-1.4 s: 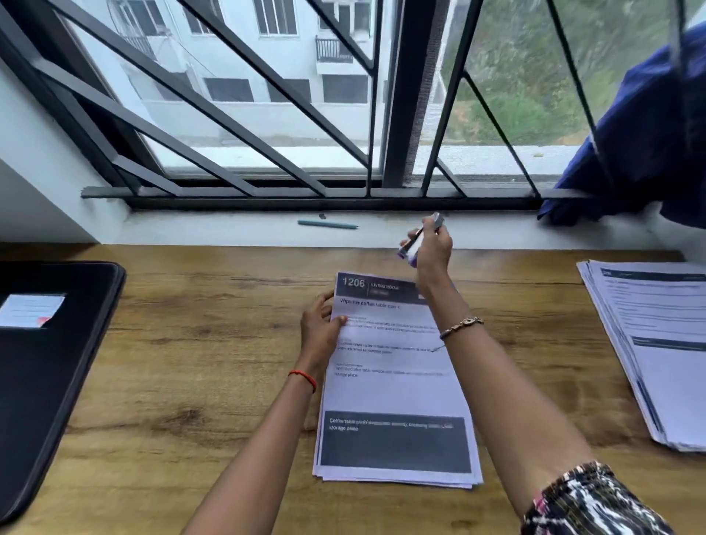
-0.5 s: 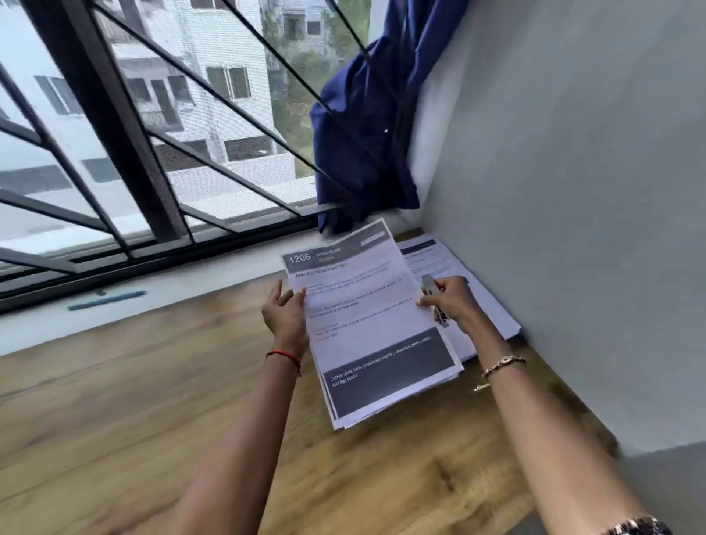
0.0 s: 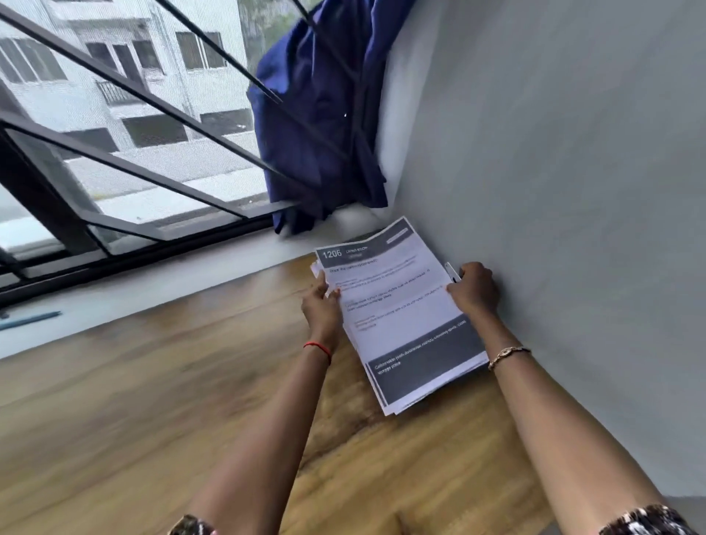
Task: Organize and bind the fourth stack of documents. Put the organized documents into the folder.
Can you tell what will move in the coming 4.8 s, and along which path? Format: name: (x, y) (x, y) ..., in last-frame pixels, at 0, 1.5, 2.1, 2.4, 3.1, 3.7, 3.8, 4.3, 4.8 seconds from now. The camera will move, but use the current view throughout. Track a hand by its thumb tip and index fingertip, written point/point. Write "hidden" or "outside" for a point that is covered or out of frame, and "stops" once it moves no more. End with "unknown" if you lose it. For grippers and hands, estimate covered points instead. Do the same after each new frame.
silver and blue stapler: (455, 275) (507, 387) (524, 404) (524, 404) (524, 404) (524, 404) (524, 404) (524, 404) hidden
stapled document headed 1206: (398, 309) (396, 304) (395, 300) (358, 311) (289, 361) (294, 362) (295, 362) (307, 334) (307, 334)
thick stack of printed papers: (392, 318) (399, 319) (397, 312) (360, 327) (286, 378) (291, 377) (293, 377) (296, 358) (296, 358)
left hand: (336, 291)/(325, 272) (373, 357)/(372, 356) (377, 340)/(363, 325) (308, 362)/(298, 340) (227, 430)/(187, 405) (231, 413)/(199, 387) (232, 419)/(201, 391) (85, 455)/(50, 429) outside
right hand: (454, 288)/(455, 284) (498, 383)/(512, 382) (471, 329)/(486, 333) (420, 314)/(438, 306) (317, 356)/(330, 349) (316, 351)/(331, 356) (317, 351)/(332, 357) (209, 349)/(237, 323) outside

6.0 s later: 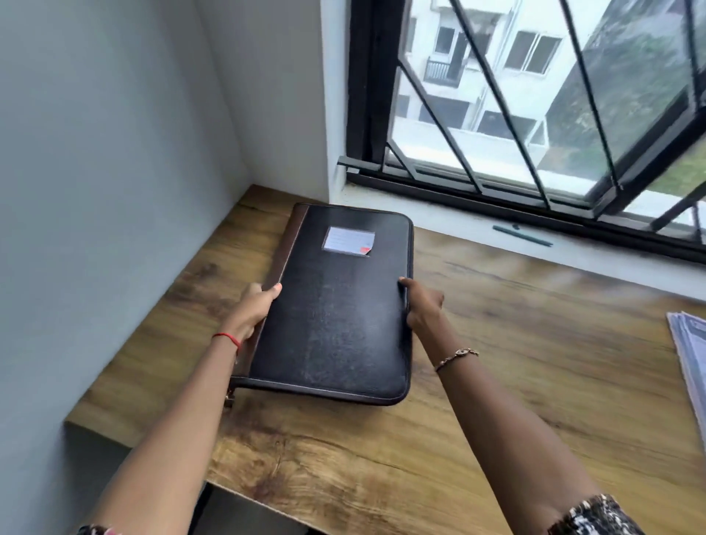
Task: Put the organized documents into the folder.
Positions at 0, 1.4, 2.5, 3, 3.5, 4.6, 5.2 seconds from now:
black zippered folder: (331, 300) (515, 377) (536, 374) stops
left hand: (281, 285)/(281, 295) (480, 314)/(462, 287) (492, 265)/(469, 248) (488, 268)/(471, 248) (485, 267)/(471, 246) (590, 299)/(564, 279) (604, 302)/(577, 276)
right hand: (397, 279)/(416, 292) (604, 317)/(598, 316) (475, 252)/(465, 253) (479, 256)/(470, 258) (512, 266)/(499, 266) (580, 284)/(569, 280) (606, 300)/(597, 298)

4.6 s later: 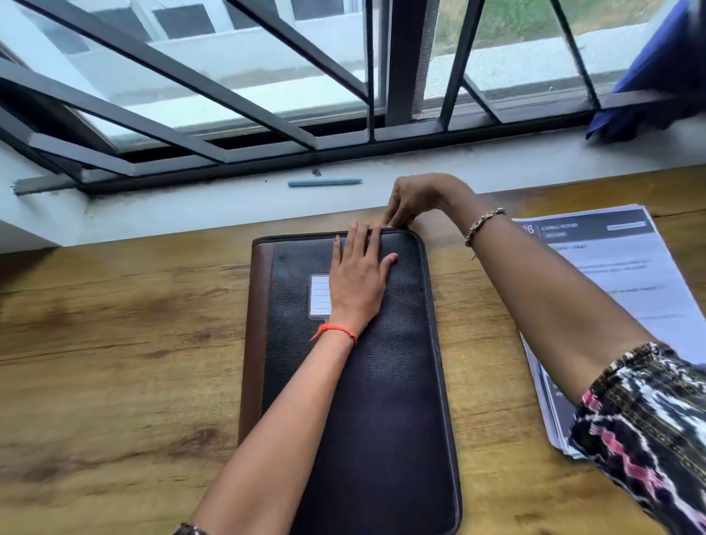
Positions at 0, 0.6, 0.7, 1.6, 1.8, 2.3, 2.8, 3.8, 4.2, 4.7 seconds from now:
left hand: (392, 253)/(372, 229) (400, 256)/(380, 222) (400, 256)/(380, 220) (396, 258)/(374, 223) (416, 304)/(392, 256) (431, 387)/(419, 320) (428, 375)/(416, 322) outside/(397, 463) outside/(395, 454) outside/(407, 471)
right hand: (393, 227)/(386, 222) (420, 238)/(412, 238) (424, 244)/(416, 245) (441, 354)/(440, 347) (439, 358)/(439, 350) (439, 364)/(440, 356) (441, 399)/(439, 388) (445, 422)/(445, 412) (450, 458)/(453, 439) (455, 481)/(459, 452)

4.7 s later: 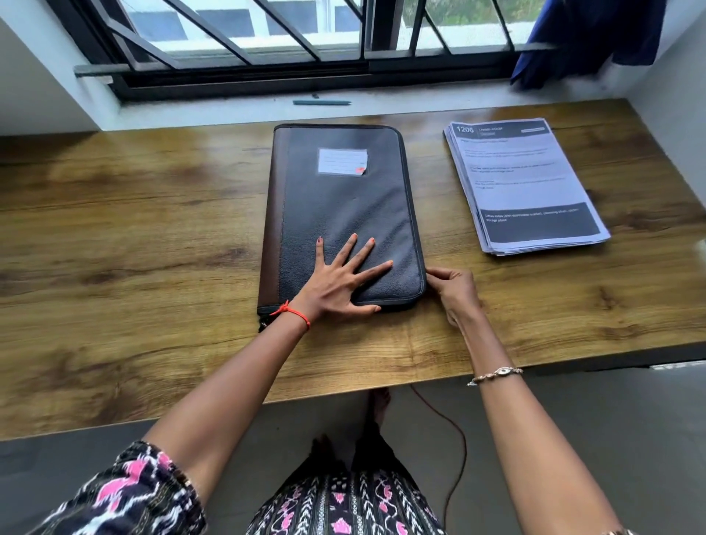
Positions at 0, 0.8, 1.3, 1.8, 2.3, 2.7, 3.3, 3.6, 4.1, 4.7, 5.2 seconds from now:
black zippered folder: (342, 212) (340, 214) (340, 214) (339, 214) (339, 214) (339, 215) (338, 215) (338, 216) (340, 214) (315, 223) (265, 224)
left hand: (380, 306)/(388, 255) (336, 310)/(335, 259) (335, 316)/(332, 258) (307, 312)/(313, 269) (273, 305)/(305, 271) (269, 305)/(303, 274) (272, 304)/(303, 271) (266, 316)/(291, 264) (257, 310)/(266, 263) (250, 315)/(229, 288) (224, 299)/(203, 283)
right hand: (420, 277)/(423, 264) (423, 286)/(428, 276) (410, 306)/(413, 299) (366, 312)/(371, 311) (318, 315)/(312, 318) (290, 315)/(285, 313) (272, 314)/(273, 321) (267, 314)/(271, 318) (361, 291)/(356, 305) (235, 243)/(258, 199) (128, 293)/(118, 230)

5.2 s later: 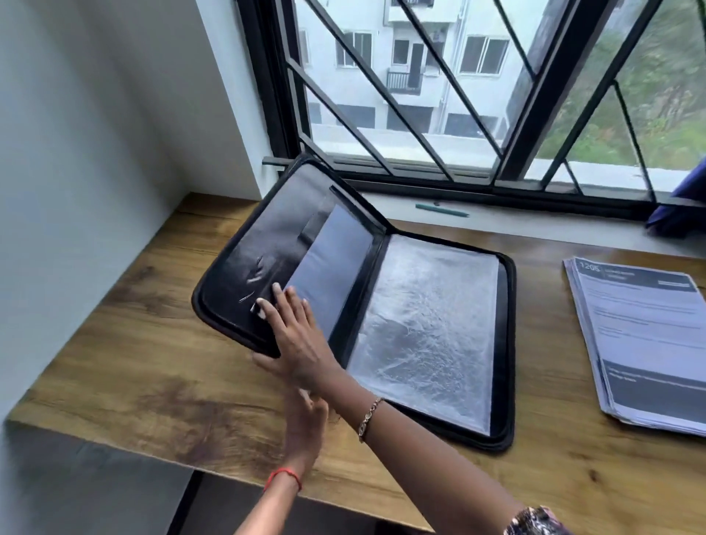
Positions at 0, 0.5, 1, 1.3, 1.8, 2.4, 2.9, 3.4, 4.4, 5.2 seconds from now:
stapled document headed 1206: (651, 340) (651, 340) (651, 340) (651, 340) (651, 340) (658, 343) (654, 343) (664, 341) (660, 337) (565, 263)
black zippered folder: (370, 311) (366, 313) (368, 309) (379, 330) (382, 321) stops
left hand: (323, 379)/(308, 356) (310, 336)/(308, 363) (392, 323)/(375, 290) (405, 339)/(383, 314) (501, 312)/(478, 280) (598, 292)/(585, 290) (595, 297)/(588, 297) (616, 294)/(614, 285) (574, 286)/(577, 290) (525, 263)/(523, 240)
right hand: (252, 351)/(263, 296) (395, 299)/(420, 279) (442, 319)/(463, 298) (460, 327)/(476, 303) (544, 303)/(536, 316) (683, 319)/(698, 322) (676, 321)/(704, 314) (685, 322)/outside outside (601, 252)/(599, 242)

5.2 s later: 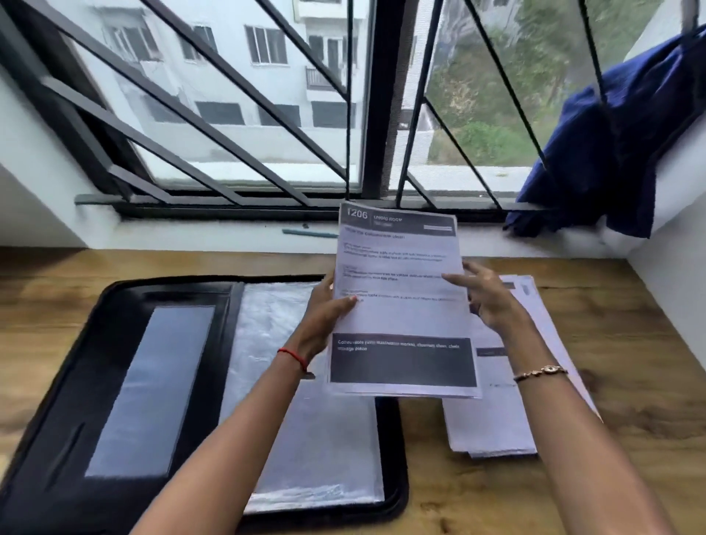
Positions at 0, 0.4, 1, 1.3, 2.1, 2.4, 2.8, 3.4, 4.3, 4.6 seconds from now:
stapled document headed 1206: (402, 296) (368, 279) (357, 255) (358, 231) (303, 174) (269, 181) (258, 200) (271, 208) (256, 214) (266, 220)
left hand: (361, 303)/(360, 274) (279, 292)/(280, 282) (273, 291)/(273, 288) (265, 301)/(270, 297) (266, 299)/(267, 302) (266, 295)/(267, 296) (265, 290)/(267, 292) (264, 289)/(269, 291) (304, 282)/(310, 281) (315, 285)/(319, 284)
right hand: (440, 276)/(440, 265) (403, 284)/(405, 265) (392, 257)/(402, 244) (390, 245)/(402, 226) (345, 181)/(350, 162) (321, 180)/(314, 164) (297, 185)/(283, 168) (307, 187)/(290, 179) (289, 203)/(282, 197) (295, 223)/(295, 212)

